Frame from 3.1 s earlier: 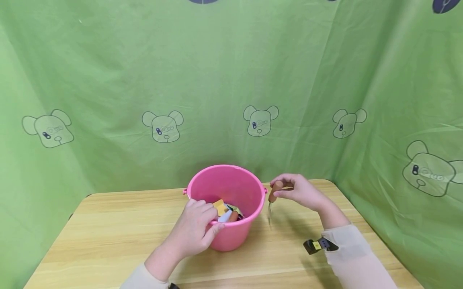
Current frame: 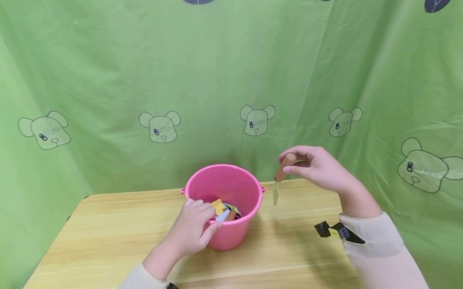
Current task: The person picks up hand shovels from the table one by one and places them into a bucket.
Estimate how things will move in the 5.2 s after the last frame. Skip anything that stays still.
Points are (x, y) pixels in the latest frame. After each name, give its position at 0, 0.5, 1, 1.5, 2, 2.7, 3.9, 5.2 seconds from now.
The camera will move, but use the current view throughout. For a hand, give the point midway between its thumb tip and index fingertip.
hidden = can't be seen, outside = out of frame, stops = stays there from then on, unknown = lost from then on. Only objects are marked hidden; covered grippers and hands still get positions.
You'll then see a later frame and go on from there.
small hand shovel with wooden handle and green blade: (280, 177) (280, 170) (279, 165) (268, 166) (255, 170) (243, 177) (235, 187) (233, 196)
right hand: (291, 164) (294, 157) (294, 153) (285, 155) (272, 158) (261, 165) (251, 177) (245, 191)

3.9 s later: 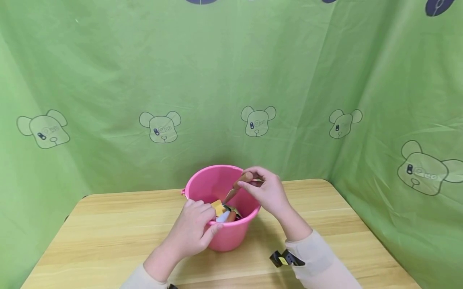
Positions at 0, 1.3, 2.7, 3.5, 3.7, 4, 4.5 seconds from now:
small hand shovel with wooden handle and green blade: (236, 188) (233, 197) (234, 205) stops
right hand: (252, 178) (245, 192) (250, 205) (249, 211) stops

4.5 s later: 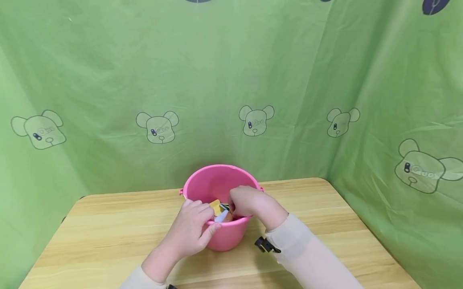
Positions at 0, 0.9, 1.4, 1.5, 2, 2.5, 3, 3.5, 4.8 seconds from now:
right hand: (246, 212) (249, 206) (249, 211) (249, 213) (250, 217) (248, 222) (248, 223) (248, 223) (247, 227)

